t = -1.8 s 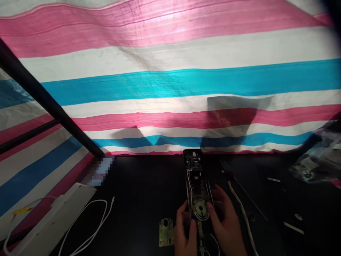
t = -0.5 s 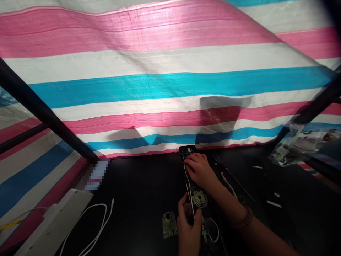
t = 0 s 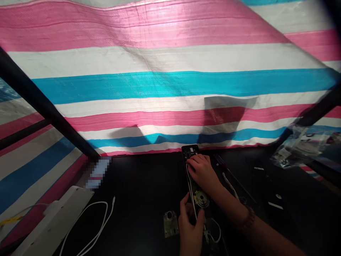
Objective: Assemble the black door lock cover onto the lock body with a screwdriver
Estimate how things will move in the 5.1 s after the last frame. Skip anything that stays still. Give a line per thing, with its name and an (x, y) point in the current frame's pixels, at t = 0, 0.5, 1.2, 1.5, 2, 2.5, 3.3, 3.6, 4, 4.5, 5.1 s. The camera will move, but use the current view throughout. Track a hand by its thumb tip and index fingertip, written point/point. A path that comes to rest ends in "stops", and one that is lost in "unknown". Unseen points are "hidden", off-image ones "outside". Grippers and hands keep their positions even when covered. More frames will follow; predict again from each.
black lock body: (200, 197) (199, 198) (201, 204) (201, 203) (201, 203) (201, 203) (201, 206) (201, 206) (201, 207) (205, 207) (206, 204)
brass metal plate: (170, 224) (170, 224) (170, 224) (170, 224) (170, 224) (170, 224) (170, 224) (170, 224) (170, 224) (170, 224) (176, 218)
left hand: (200, 206)/(190, 194) (200, 207)/(189, 194) (201, 208)/(190, 194) (201, 208)/(190, 194) (202, 208)/(190, 194) (202, 209)/(190, 194) (202, 209)/(190, 194) (203, 209)/(190, 194) (202, 209)/(190, 193) (196, 216)/(189, 200) (175, 217)/(170, 209)
right hand: (189, 164)/(186, 165) (188, 164)/(185, 166) (194, 182)/(191, 184) (195, 182)/(192, 184) (195, 183)/(193, 185) (195, 183)/(192, 186) (195, 184)/(194, 186) (195, 184)/(195, 186) (197, 185)/(193, 177) (201, 188)/(199, 181) (250, 200)/(244, 191)

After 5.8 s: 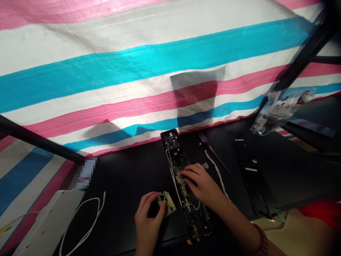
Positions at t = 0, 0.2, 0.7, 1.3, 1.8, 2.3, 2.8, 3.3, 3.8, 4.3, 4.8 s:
black lock body: (184, 184) (184, 184) (184, 184) (185, 182) (184, 183) (183, 184) (182, 184) (180, 185) (179, 184) (183, 181) (184, 177)
brass metal plate: (166, 203) (176, 190) (183, 180) (185, 182) stops
white wrapped cable: (218, 174) (218, 174) (218, 174) (218, 174) (218, 174) (218, 174) (218, 174) (218, 174) (200, 175) (205, 179) (205, 179)
left hand: (163, 200)/(161, 197) (170, 191)/(169, 186) (182, 179)/(183, 174) (182, 191)/(167, 177) (180, 194)/(172, 178) (180, 193)/(173, 178) (181, 194)/(174, 179) (180, 194)/(173, 178) (176, 191)/(173, 178) (176, 189)/(172, 179) (176, 187)/(170, 179)
right hand: (187, 178)/(176, 174) (190, 180)/(180, 170) (218, 182)/(214, 176) (204, 151)/(204, 148) (195, 148)/(195, 147) (179, 147)/(177, 149) (181, 148)/(178, 151) (180, 148)/(178, 150) (199, 175)/(196, 170) (214, 168)/(208, 160) (227, 161)/(223, 155)

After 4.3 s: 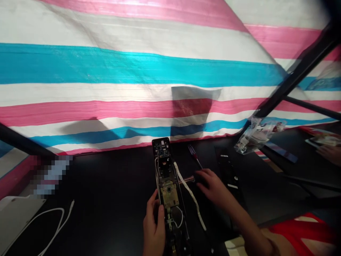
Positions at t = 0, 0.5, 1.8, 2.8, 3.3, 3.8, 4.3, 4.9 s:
black lock cover plate: (232, 185) (233, 186) (166, 200) (149, 214) (180, 225) (166, 208) (171, 202) (164, 202)
black lock body: (169, 196) (171, 190) (150, 206) (137, 218) stops
white wrapped cable: (191, 194) (191, 194) hidden (191, 194) (199, 167) (189, 190) (164, 222) (164, 224)
left hand: (161, 204)/(157, 191) (160, 201)/(155, 191) (159, 214)/(157, 194) (145, 226)/(153, 215) unknown
right hand: (200, 182)/(195, 173) (213, 176)/(210, 169) (171, 171)/(167, 166) (186, 204)/(188, 205) (191, 175)/(191, 179) (190, 211)/(191, 189) (176, 252)/(161, 254) (187, 201)/(187, 188)

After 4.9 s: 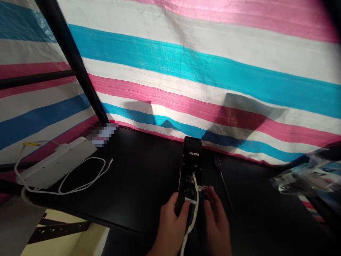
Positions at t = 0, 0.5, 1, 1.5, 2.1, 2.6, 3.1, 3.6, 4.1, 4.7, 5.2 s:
screwdriver with red and blue handle: (222, 176) (222, 176) (222, 176) (222, 176) (222, 176) (222, 176) (222, 176) (222, 176) (222, 176) (219, 164) (240, 164)
left hand: (190, 198)/(192, 198) (184, 206)/(187, 189) (182, 194)/(179, 177) (184, 193)/(185, 179) (181, 188)/(179, 174) (181, 199)/(177, 181) (182, 208)/(180, 189) (182, 224)/(176, 194) (175, 227)/(173, 199) (154, 179)/(158, 174) (156, 171)/(158, 170)
right hand: (208, 202)/(208, 191) (199, 191)/(204, 180) (195, 185)/(196, 177) (196, 198)/(199, 185) (190, 198)/(191, 186) (195, 190)/(192, 183) (203, 181)/(198, 176) (196, 148)/(195, 148) (197, 149)/(196, 148) (214, 165)/(218, 166) (244, 157)/(241, 160)

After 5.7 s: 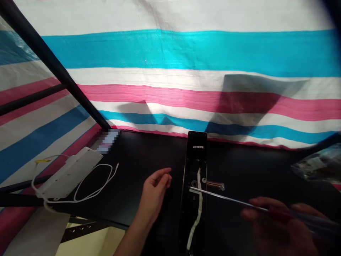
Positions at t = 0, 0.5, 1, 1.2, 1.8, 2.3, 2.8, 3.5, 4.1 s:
screwdriver with red and blue handle: (256, 182) (264, 221) (256, 217) (254, 215) (269, 205) (262, 139) (249, 135) (245, 137) (244, 137)
left hand: (168, 174)/(168, 170) (182, 183)/(182, 181) (181, 175)/(181, 173) (183, 164)/(183, 162) (192, 166)/(193, 163) (190, 172)/(186, 161) stops

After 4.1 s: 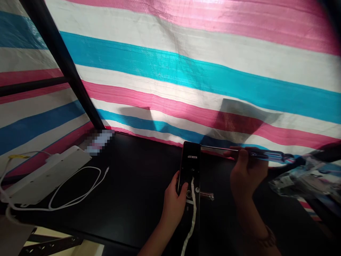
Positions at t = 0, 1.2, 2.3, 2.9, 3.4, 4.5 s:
screwdriver with red and blue handle: (244, 152) (242, 153) (243, 154) (242, 149) (217, 129) (226, 132)
right hand: (243, 148)/(244, 151) (237, 149)/(238, 151) (238, 151)/(238, 153) (233, 146)/(235, 147) (208, 135)/(207, 135) (204, 136)/(211, 137)

